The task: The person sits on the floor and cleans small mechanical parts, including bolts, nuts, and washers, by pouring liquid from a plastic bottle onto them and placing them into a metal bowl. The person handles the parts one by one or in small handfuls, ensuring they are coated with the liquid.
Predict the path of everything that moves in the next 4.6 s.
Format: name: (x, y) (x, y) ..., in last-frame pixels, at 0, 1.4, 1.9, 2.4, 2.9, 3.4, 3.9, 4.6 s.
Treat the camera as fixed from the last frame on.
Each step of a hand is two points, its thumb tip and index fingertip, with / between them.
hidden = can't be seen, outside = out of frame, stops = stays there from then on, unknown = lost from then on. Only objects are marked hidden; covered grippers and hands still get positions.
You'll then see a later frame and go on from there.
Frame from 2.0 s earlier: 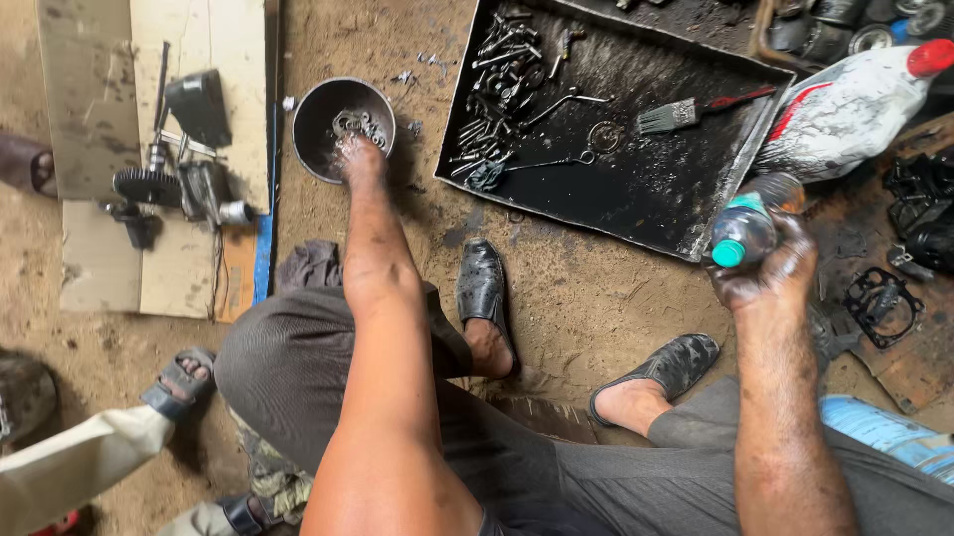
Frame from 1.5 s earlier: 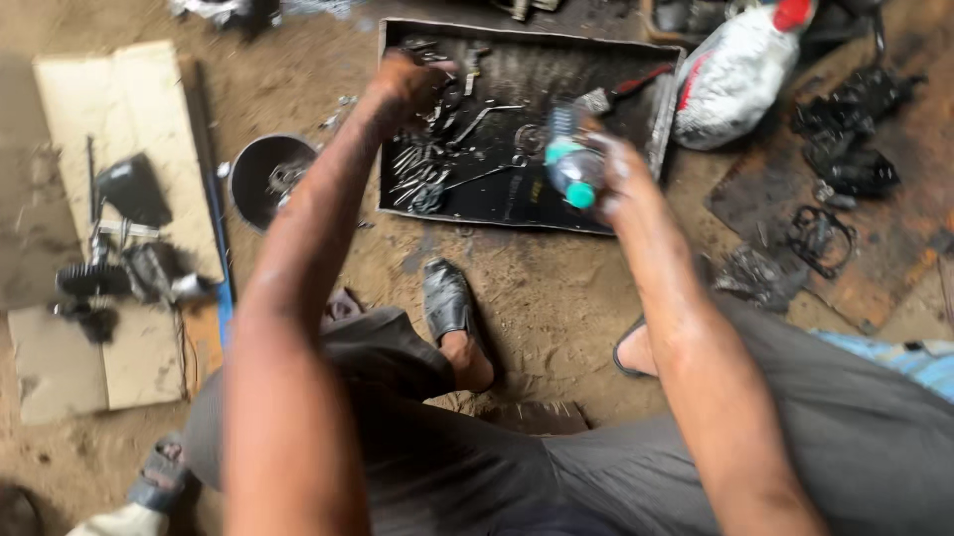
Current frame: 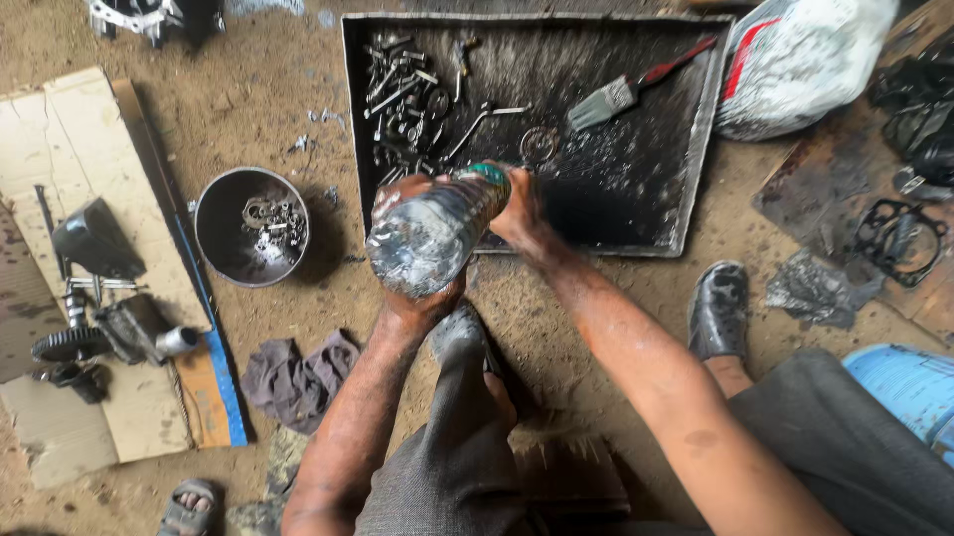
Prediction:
clear plastic bottle with teal cap: (440, 223) (440, 253) (421, 201) (576, 192) (602, 218) (605, 225) (584, 232) (582, 243)
small dark green rag: (407, 235) (407, 235) (407, 235) (407, 235) (417, 212) (512, 77) stops
left hand: (469, 230)/(439, 191) (462, 265)/(440, 229) (447, 232)/(404, 205) (529, 188)/(534, 205) (439, 226)/(415, 229) (418, 160)/(410, 150) (444, 198)/(389, 166) (429, 186)/(401, 165)
right hand: (462, 191)/(480, 187) (480, 176)/(484, 191) (501, 185)/(490, 191) (585, 167)/(569, 176) (620, 193)/(589, 209) (622, 201)/(592, 215) (599, 209)/(575, 223) (595, 219)/(570, 231)

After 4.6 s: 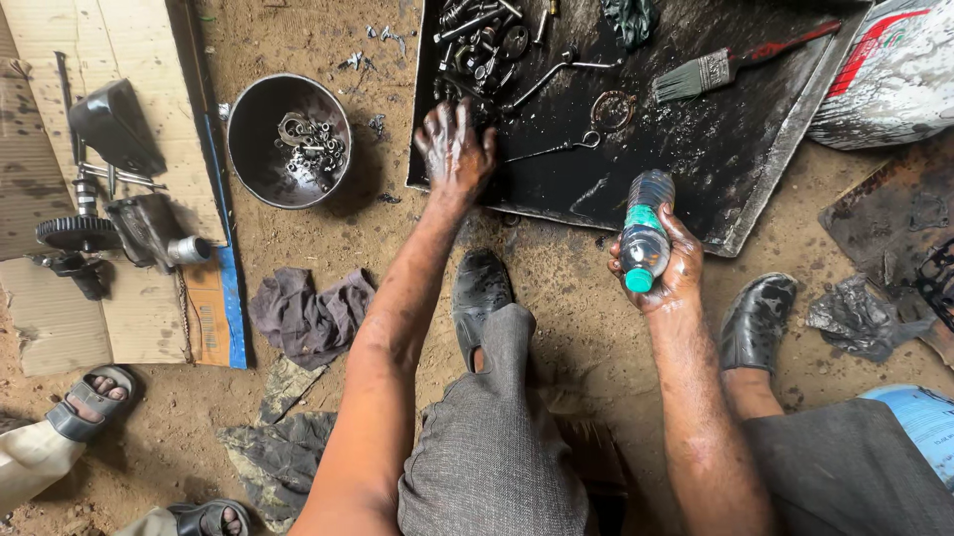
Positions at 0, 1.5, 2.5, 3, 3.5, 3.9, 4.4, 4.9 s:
clear plastic bottle with teal cap: (647, 228) (713, 190) (735, 192) (730, 195) (744, 190) (749, 205) (701, 206) (693, 210)
left hand: (487, 132)/(461, 102) (575, 155)/(593, 137) (603, 185)/(596, 164) (582, 153)/(587, 142) (606, 155)/(604, 148) (609, 185)/(622, 160) (305, 135)/(291, 140) (492, 148)/(442, 109)
right hand: (670, 205)/(635, 212) (651, 198)/(706, 184) (666, 196)/(716, 181) (665, 204)/(741, 181) (688, 194)/(738, 181) (776, 202)/(751, 188) (722, 203)/(704, 193) (710, 205)/(686, 201)

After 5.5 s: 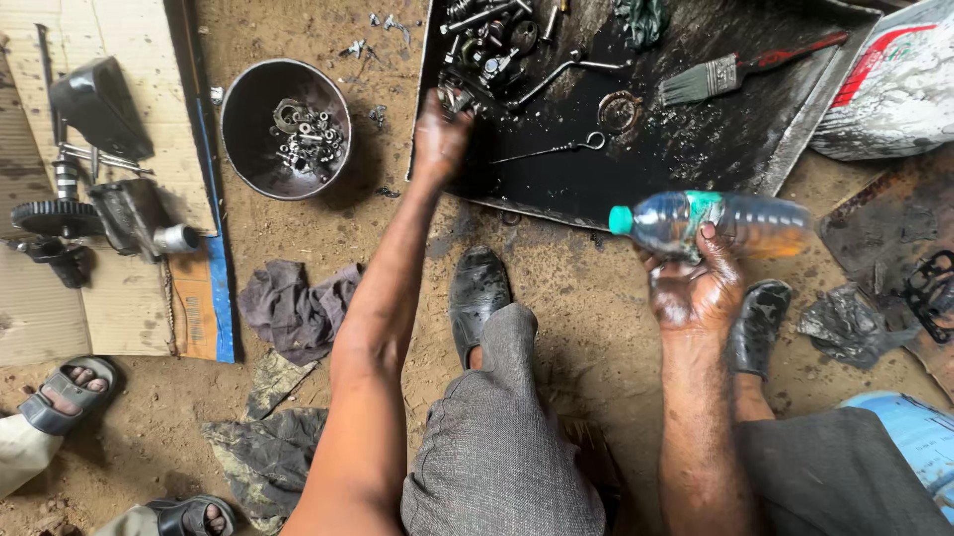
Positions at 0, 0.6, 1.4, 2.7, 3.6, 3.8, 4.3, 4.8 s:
clear plastic bottle with teal cap: (713, 225) (751, 194) (740, 172) (725, 184) (697, 204) (724, 194) (741, 193) (748, 190)
handful of long steel bolts: (456, 101) (591, 167) (592, 177) (582, 174) (571, 161) (582, 175) (572, 167) (590, 187)
left hand: (469, 122)/(458, 103) (575, 142)/(614, 129) (584, 141)/(629, 133) (576, 136)/(631, 136) (561, 129)/(612, 112) (573, 136)/(627, 130) (559, 132)/(609, 118) (588, 149)/(625, 165)
right hand: (709, 229)/(710, 212) (686, 193)/(739, 173) (657, 178)/(696, 154) (646, 190)/(696, 157) (618, 217)/(658, 184) (639, 199)/(686, 170) (656, 204)/(708, 181) (669, 199)/(716, 180)

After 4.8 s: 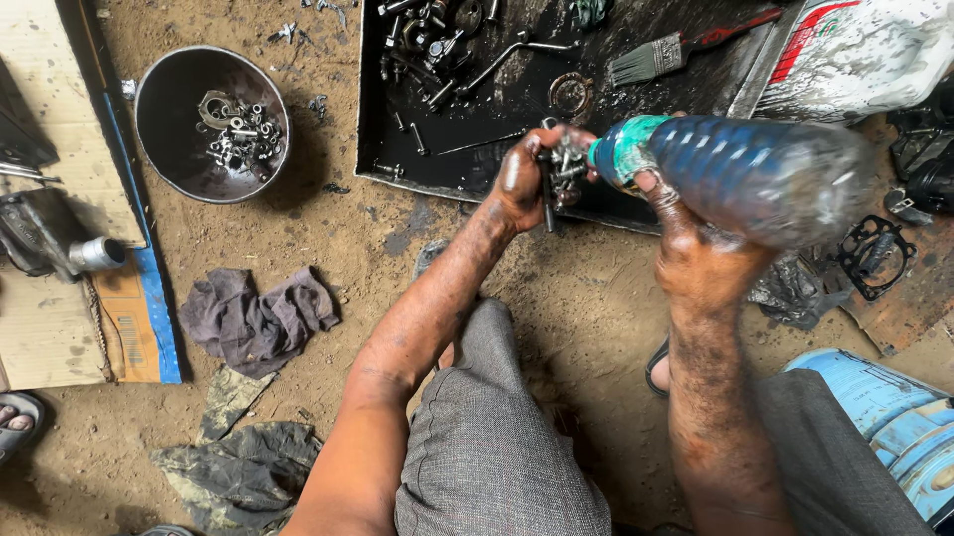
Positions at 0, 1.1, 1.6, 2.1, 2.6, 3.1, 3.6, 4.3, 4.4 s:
clear plastic bottle with teal cap: (730, 171) (719, 179) (697, 192) (679, 199) (673, 201) (665, 203) (659, 202) stops
handful of long steel bolts: (562, 170) hidden (209, 120) stops
left hand: (554, 127)/(593, 143) (316, 97)/(322, 91) (335, 133)/(325, 116) (383, 153)/(389, 136) (370, 162)/(382, 143) (389, 132)/(386, 121) (376, 90)/(389, 85) (420, 125)/(396, 100) (417, 117)/(392, 99)
right hand: (650, 183)/(697, 162) (745, 187)/(722, 170) (719, 188)/(693, 169) (703, 196)/(681, 178) (696, 200)/(673, 184) (687, 200)/(665, 184) (683, 199)/(659, 181) (677, 203)/(655, 190) (679, 204)/(656, 191)

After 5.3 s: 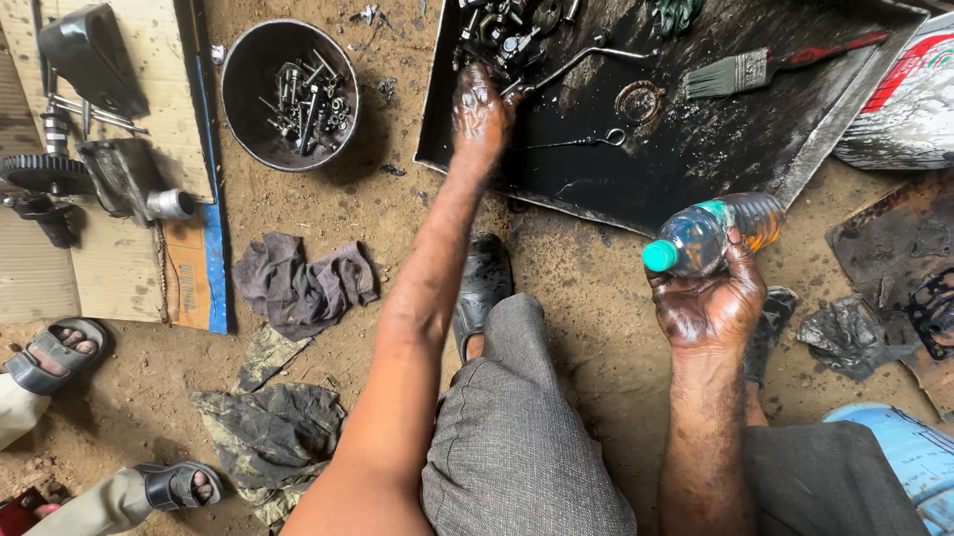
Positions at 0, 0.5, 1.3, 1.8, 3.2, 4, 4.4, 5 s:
clear plastic bottle with teal cap: (715, 235) (717, 238) (711, 234) (717, 242) (752, 219) (777, 224) (748, 231) (765, 224)
handful of short bolts and nuts: hidden (461, 92) (459, 74) (449, 75) (547, 157) (595, 176) (596, 168) (606, 175)
left hand: (514, 97)/(481, 65) (476, 105)/(465, 83) (484, 68)/(447, 83) (472, 73)/(459, 88) (533, 134)/(556, 122) (587, 143)/(637, 130) (582, 131)/(640, 117) (597, 125)/(638, 137)
right hand: (738, 233)/(717, 219) (738, 236)/(717, 219) (734, 236)/(711, 219) (742, 241)/(719, 221) (693, 221)/(732, 207) (701, 211)/(775, 195) (671, 231)/(742, 209) (675, 219)/(738, 198)

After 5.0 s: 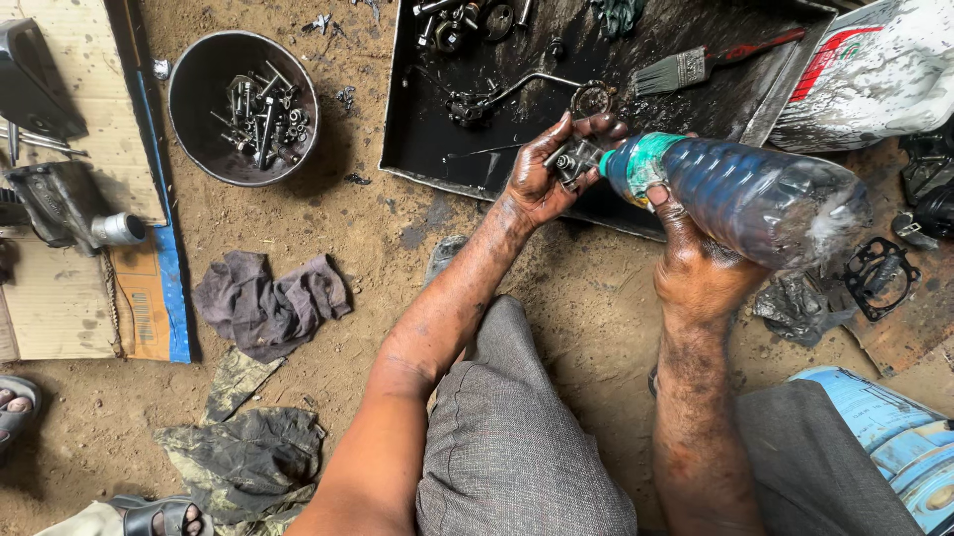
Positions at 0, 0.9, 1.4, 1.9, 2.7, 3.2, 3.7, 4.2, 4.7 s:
clear plastic bottle with teal cap: (733, 192) (759, 192) (775, 209) (733, 192) (708, 201) (707, 196) (713, 201) (709, 187) (684, 171)
small oily metal fittings: (467, 107) (467, 107) (467, 107) (467, 107) (481, 93) (489, 85) (441, 105) (519, 122) (570, 135)
left hand: (562, 111)/(602, 121) (560, 110)/(613, 119) (693, 161)/(717, 135) (370, 98)/(380, 95) (464, 115)/(483, 82) (445, 66)/(456, 63) (447, 123)/(431, 103) (499, 122)/(505, 107) (511, 107)/(552, 122)
right hand: (651, 195)/(708, 170) (698, 186)/(772, 167) (776, 204)/(758, 183) (747, 194)/(727, 176) (727, 198)/(705, 185) (722, 196)/(702, 180) (696, 201)/(701, 185) (651, 191)/(696, 178) (622, 172)/(662, 147)

